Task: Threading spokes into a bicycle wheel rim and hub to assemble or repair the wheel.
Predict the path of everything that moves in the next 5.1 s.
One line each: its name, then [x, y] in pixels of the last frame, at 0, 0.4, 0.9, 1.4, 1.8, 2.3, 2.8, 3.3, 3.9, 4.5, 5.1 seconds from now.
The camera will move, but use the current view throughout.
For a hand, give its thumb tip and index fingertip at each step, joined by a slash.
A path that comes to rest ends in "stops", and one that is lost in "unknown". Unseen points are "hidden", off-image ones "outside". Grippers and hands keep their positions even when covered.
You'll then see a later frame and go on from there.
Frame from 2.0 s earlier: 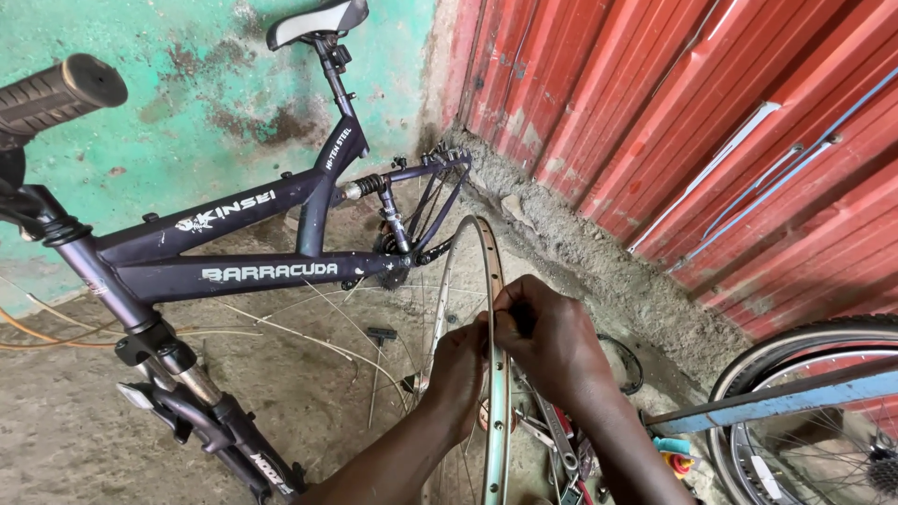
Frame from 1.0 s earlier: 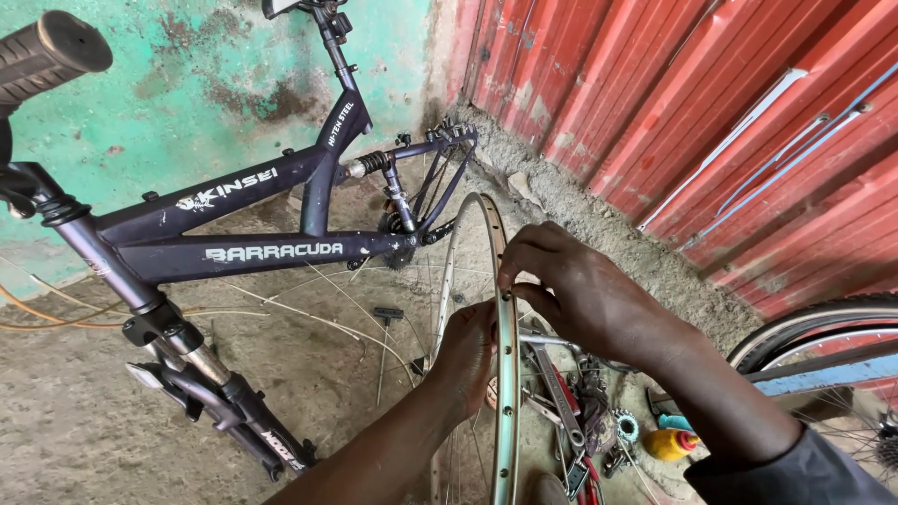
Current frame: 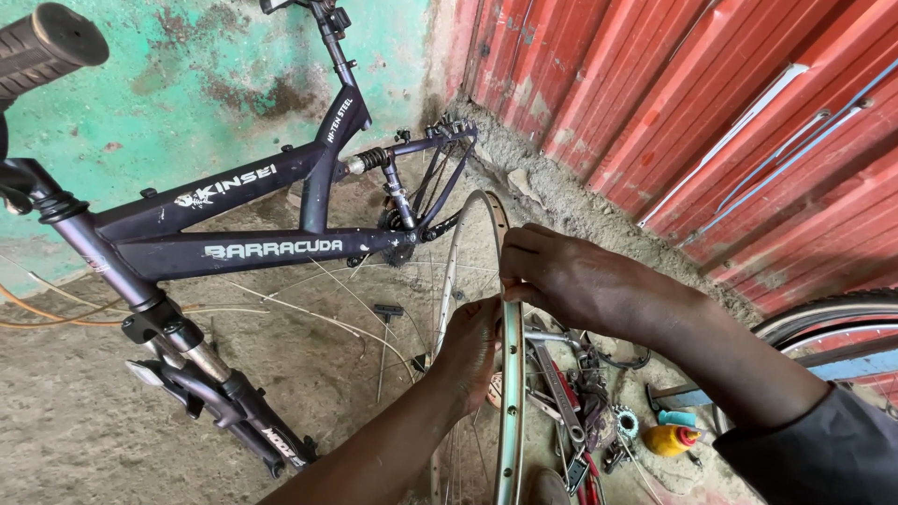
left hand: [504, 293]/[503, 324] [514, 294]/[506, 325] [504, 297]/[509, 312] [508, 294]/[517, 312] [509, 295]/[518, 315] [507, 292]/[516, 310] [510, 289]/[509, 312] [508, 290]/[518, 306] [501, 303]/[488, 339] [506, 305]/[497, 331] [516, 307]/[496, 328]
right hand: [505, 295]/[526, 293] [515, 296]/[523, 286] [512, 294]/[518, 284] [519, 297]/[527, 290] [519, 300]/[518, 299] [523, 294]/[531, 288] [527, 294]/[533, 298] [531, 294]/[538, 291] [526, 307]/[534, 309] [509, 296]/[537, 305] [527, 295]/[528, 297]

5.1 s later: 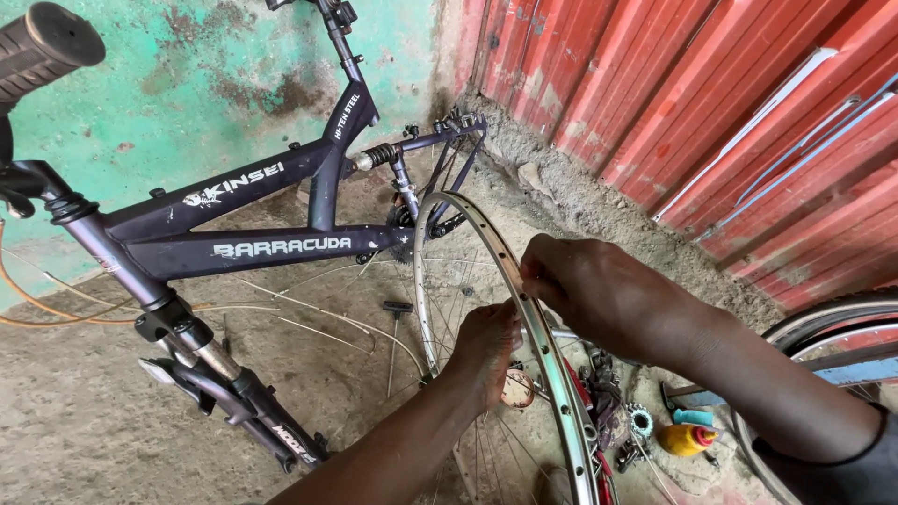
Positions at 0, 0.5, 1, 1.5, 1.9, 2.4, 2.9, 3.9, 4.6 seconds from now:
silver bicycle wheel rim with hub and spokes: [525, 353] [530, 352] [530, 354] [523, 353] [511, 348] [503, 340] [491, 341] [461, 339] [503, 344]
left hand: [527, 302]/[506, 324] [530, 297]/[518, 324] [538, 295]/[523, 325] [528, 284]/[515, 318] [499, 282]/[502, 288] [454, 251]/[461, 234] [497, 277]/[496, 264] [462, 260]/[478, 253] [468, 303]/[475, 318]
right hand: [539, 291]/[540, 292] [540, 292]/[542, 291] [540, 293]/[546, 299] [555, 288]/[550, 296] [531, 304]/[518, 304] [485, 331]/[486, 333] [488, 316]/[483, 331] [501, 295]/[492, 333] [498, 313]/[495, 322]

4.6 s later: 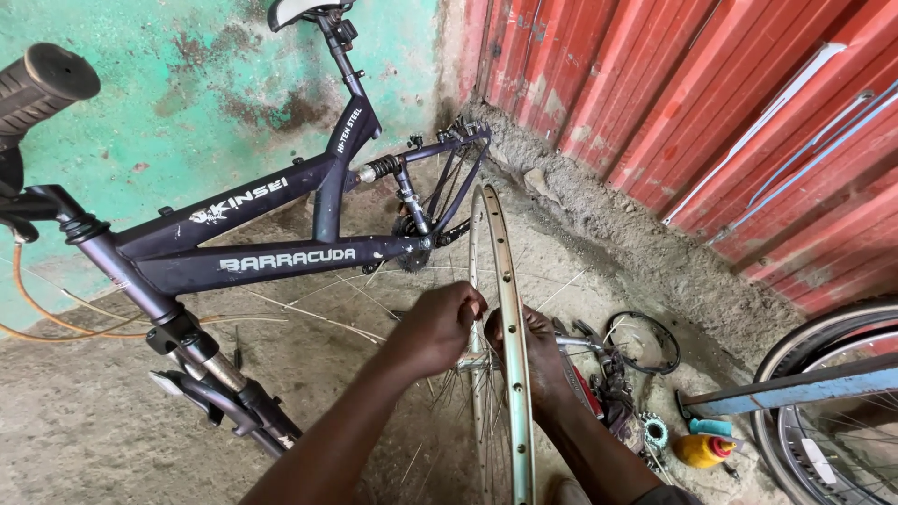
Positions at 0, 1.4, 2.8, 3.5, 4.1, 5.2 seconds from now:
silver bicycle wheel rim with hub and spokes: [505, 351] [505, 355] [510, 358] [513, 358] [490, 363] [490, 346]
left hand: [469, 310]/[477, 324] [492, 303]/[483, 340] [509, 315]/[500, 338] [509, 312]/[503, 337] [501, 305]/[514, 325] [506, 291]/[512, 321]
right hand: [500, 319]/[497, 328] [508, 314]/[525, 285] [530, 283]/[532, 285] [528, 278]/[531, 273] [489, 321]/[492, 303] [509, 292]/[497, 312]

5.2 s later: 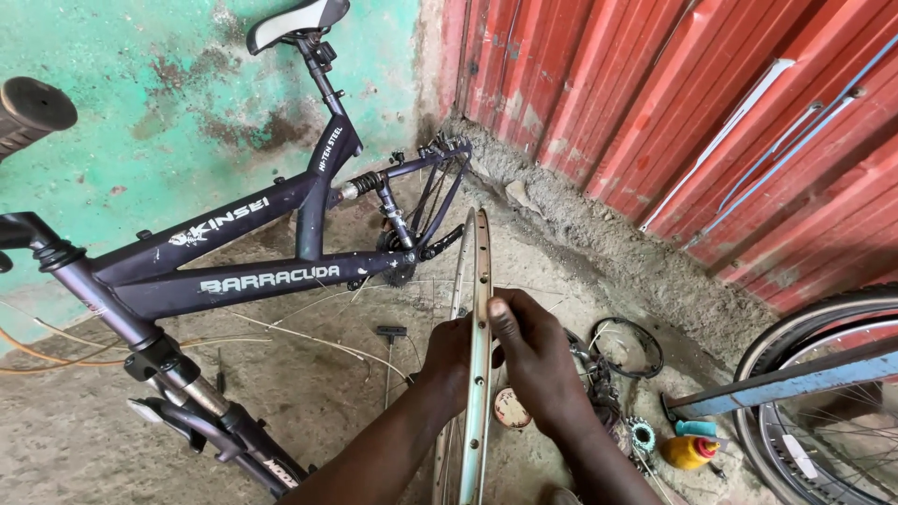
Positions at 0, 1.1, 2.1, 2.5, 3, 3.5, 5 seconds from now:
silver bicycle wheel rim with hub and spokes: [476, 359] [499, 367] [504, 372] [503, 371] [507, 372] stops
left hand: [491, 303]/[497, 333] [491, 323]/[497, 346] [500, 324]/[502, 351] [498, 325]/[494, 351] [506, 325]/[493, 355] [506, 325]/[497, 356] [512, 328]/[499, 362]
right hand: [493, 305]/[482, 325] [514, 307]/[522, 299] [517, 310]/[519, 299] [525, 307]/[530, 307] [526, 316]/[528, 307] [528, 324]/[531, 314] [530, 325]/[529, 322]

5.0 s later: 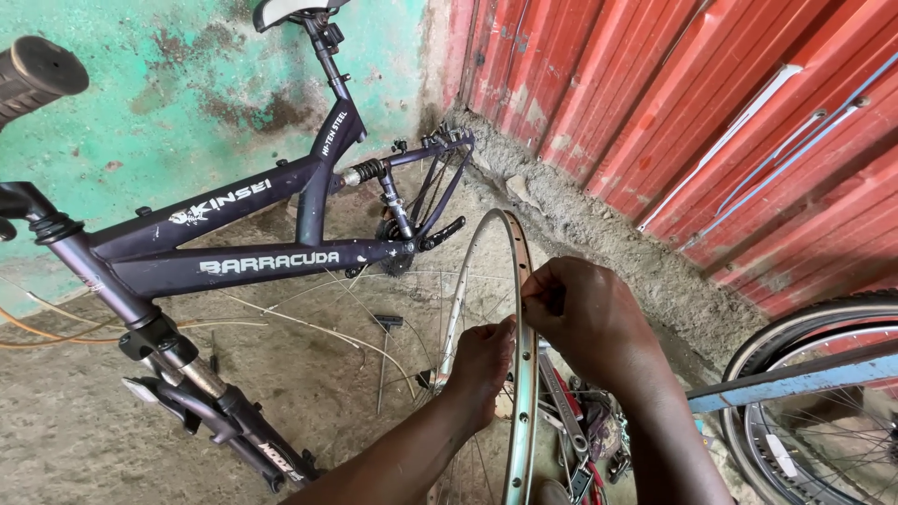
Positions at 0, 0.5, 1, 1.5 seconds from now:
right hand: [534, 315]/[533, 312] [541, 316]/[542, 312] [540, 299]/[558, 307] [551, 328]/[553, 323]

